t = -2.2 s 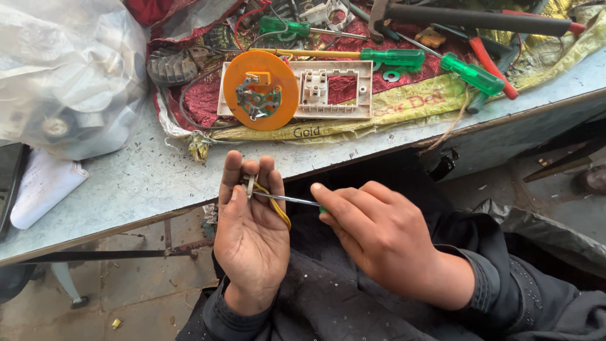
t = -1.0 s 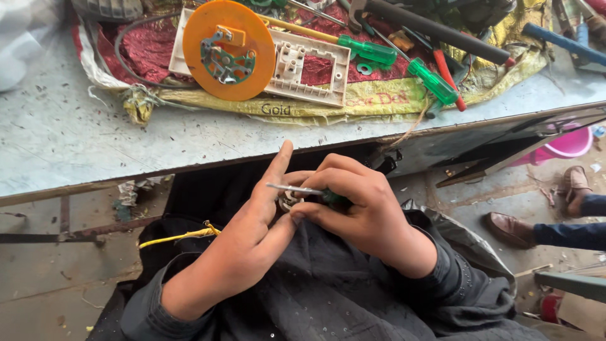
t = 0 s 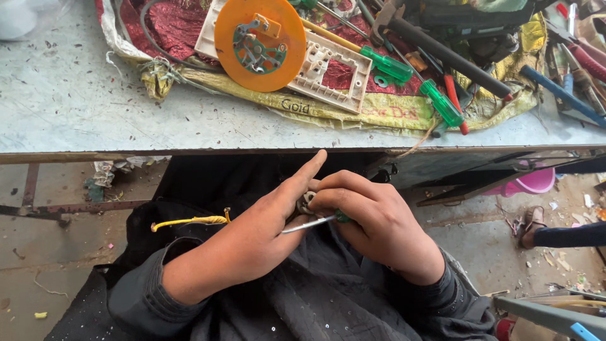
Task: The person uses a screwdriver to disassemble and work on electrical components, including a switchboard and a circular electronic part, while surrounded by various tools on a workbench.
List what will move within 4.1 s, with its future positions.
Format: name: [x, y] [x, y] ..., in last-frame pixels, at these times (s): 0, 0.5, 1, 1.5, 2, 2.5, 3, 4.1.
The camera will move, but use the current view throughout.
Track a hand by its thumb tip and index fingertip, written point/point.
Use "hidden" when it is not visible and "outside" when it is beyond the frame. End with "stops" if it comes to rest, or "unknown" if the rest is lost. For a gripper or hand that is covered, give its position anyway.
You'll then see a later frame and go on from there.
green-handled flat screwdriver: [335, 217] [336, 206] [342, 210] [348, 217] [342, 237] [393, 217] [351, 258] [344, 231]
round white socket insert with long yellow wire: [309, 200] [306, 194] [309, 190] [313, 193] [309, 213] [345, 190] [316, 201] [254, 203]
left hand: [309, 225]/[321, 154] [309, 215]/[318, 144] [310, 209]/[318, 168] [312, 210]/[323, 174] [308, 226]/[324, 194] [319, 224]/[301, 200] [293, 187]/[328, 176] [237, 169]/[285, 183]
right hand: [330, 219]/[316, 201] [318, 210]/[322, 193] [319, 200]/[326, 192] [326, 205]/[329, 189] [333, 217]/[325, 203] [349, 199]/[356, 188] [324, 212]/[331, 208] [348, 247]/[331, 218]

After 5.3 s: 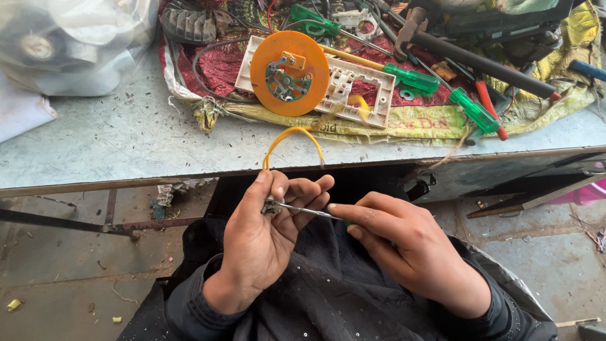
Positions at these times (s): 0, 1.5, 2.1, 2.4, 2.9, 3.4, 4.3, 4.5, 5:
green-handled flat screwdriver: [347, 220] [351, 218] [364, 213] [364, 211] [352, 232] [350, 231] [347, 231] [348, 231] [345, 221]
short yellow wire: [295, 130] [292, 132] [302, 147] [303, 158] [299, 143] [293, 137] [294, 138] [296, 139] [300, 137]
left hand: [259, 171]/[277, 200] [254, 173]/[276, 193] [256, 181]/[294, 185] [261, 183]/[307, 182] [264, 176]/[300, 183] [258, 175]/[285, 185] [254, 176]/[284, 188] [255, 176]/[286, 188] [253, 175]/[283, 183]
right hand: [352, 235]/[332, 208] [347, 222]/[335, 207] [366, 217]/[349, 204] [359, 218]/[354, 200] [352, 243]/[347, 222] [343, 247]/[336, 221] [346, 246]/[336, 223] [345, 244]/[336, 223] [339, 240]/[328, 200]

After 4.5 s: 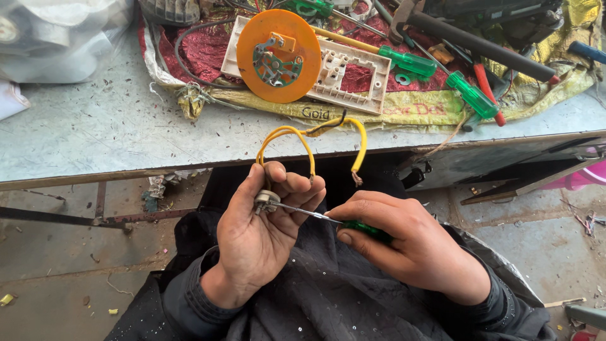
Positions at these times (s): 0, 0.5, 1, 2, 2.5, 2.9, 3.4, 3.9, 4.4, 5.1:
green-handled flat screwdriver: [345, 224] [341, 214] [341, 218] [341, 216] [351, 215] [331, 241] [325, 250] [363, 214] [338, 237] [349, 226]
round white socket insert with long yellow wire: [266, 201] [267, 197] [264, 198] [264, 198] [272, 198] [306, 206] [303, 205] [310, 210] [307, 202] [324, 198]
short yellow wire: [290, 129] [294, 126] [289, 127] [287, 127] [284, 126] [335, 146] [334, 144] [329, 155] [330, 139] [315, 126]
left hand: [248, 168]/[280, 181] [246, 167]/[277, 175] [245, 169]/[276, 177] [245, 169]/[278, 177] [250, 167]/[283, 178] [291, 178]/[322, 187] [288, 175]/[318, 183] [293, 177]/[335, 164] [287, 181]/[323, 170] [305, 186]/[327, 179]
right hand: [342, 237]/[333, 216] [336, 234]/[325, 193] [345, 229]/[327, 206] [342, 233]/[324, 201] [343, 218]/[344, 203] [318, 226]/[320, 210] [317, 226]/[313, 214] [334, 203]/[338, 191] [319, 216]/[319, 201] [333, 210]/[338, 191]

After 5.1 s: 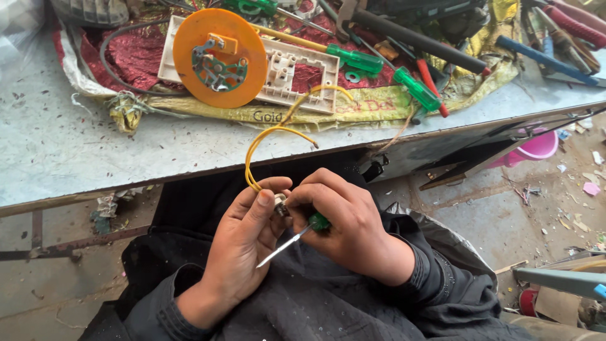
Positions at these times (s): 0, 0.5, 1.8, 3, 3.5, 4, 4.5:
green-handled flat screwdriver: [306, 230] [375, 106] [326, 219] [420, 124] [402, 103] [421, 91] [331, 180]
round white socket insert with long yellow wire: [280, 204] [277, 202] [284, 206] [282, 220] [253, 204] [263, 199] [270, 201]
short yellow wire: [266, 132] [231, 137] [243, 229] [413, 95] [385, 79] [355, 85] [355, 85]
left hand: [261, 194]/[284, 184] [259, 193]/[279, 178] [270, 205]/[273, 165] [270, 201]/[287, 192] [237, 185]/[260, 175] [242, 181]/[268, 173] [250, 185]/[272, 173]
right hand: [290, 215]/[292, 196] [365, 106]/[371, 102] [298, 216]/[300, 202] [400, 107]/[415, 94] [392, 95]/[394, 84] [404, 101]/[409, 76] [318, 207]/[312, 175]

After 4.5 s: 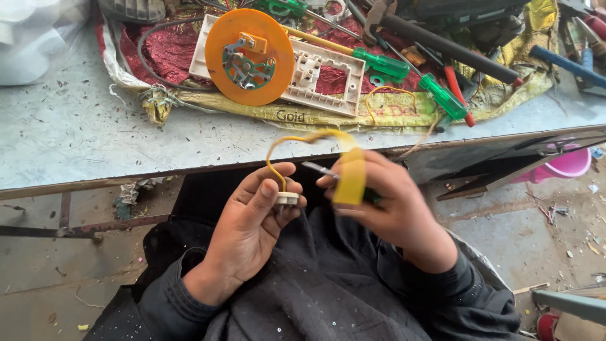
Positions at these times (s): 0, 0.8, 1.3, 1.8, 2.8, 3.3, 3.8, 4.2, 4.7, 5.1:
green-handled flat screwdriver: [348, 181] [341, 199] [334, 203] [339, 206] [322, 188] [348, 182] [333, 184] [327, 183] [325, 188] [309, 222]
round white socket insert with long yellow wire: [286, 199] [260, 191] [297, 201] [295, 205] [299, 209] [287, 208] [300, 204] [296, 205] [288, 197] [271, 196]
left hand: [267, 183]/[289, 171] [237, 190]/[248, 184] [275, 205]/[286, 191] [278, 211]/[283, 203] [301, 229]/[288, 194] [301, 224]/[289, 182] [277, 208]/[299, 198] [279, 207]/[290, 198] [291, 231]/[290, 183] [266, 210]/[275, 177]
right hand: [334, 207]/[330, 176] [337, 213]/[329, 195] [311, 207]/[313, 195] [315, 207]/[315, 199] [312, 198]/[305, 198] [324, 199]/[321, 181] [316, 197]/[316, 196] [315, 192]/[311, 198] [302, 209]/[303, 192] [297, 230]/[293, 197]

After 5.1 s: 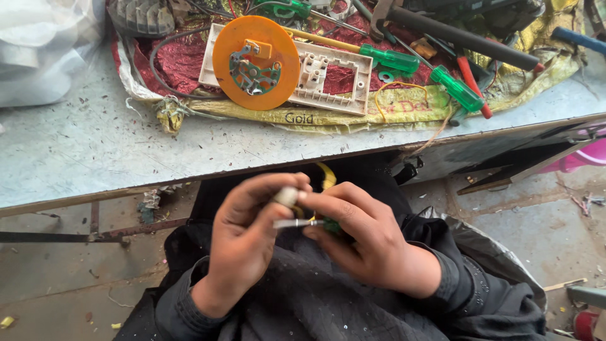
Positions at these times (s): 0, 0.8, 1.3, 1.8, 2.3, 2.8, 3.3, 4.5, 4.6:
green-handled flat screwdriver: [324, 223] [310, 225] [307, 222] [315, 221] [308, 215] [303, 219] [311, 218] [270, 225] [270, 224]
round white socket insert with long yellow wire: [287, 197] [247, 180] [242, 179] [243, 184] [241, 182] [236, 187] [233, 180] [212, 194] [214, 194]
left hand: [282, 210]/[291, 178] [229, 194]/[239, 161] [226, 196]/[232, 160] [240, 203]/[237, 173] [233, 203]/[231, 168] [238, 201]/[232, 171] [211, 195]/[220, 162] [202, 180]/[225, 195] [204, 179]/[227, 194]
right hand: [313, 230]/[308, 198] [308, 241]/[284, 194] [303, 238]/[283, 193] [307, 236]/[296, 204] [306, 235]/[287, 197] [299, 240]/[282, 194] [301, 236]/[290, 185] [282, 254]/[263, 209] [286, 255]/[266, 207]

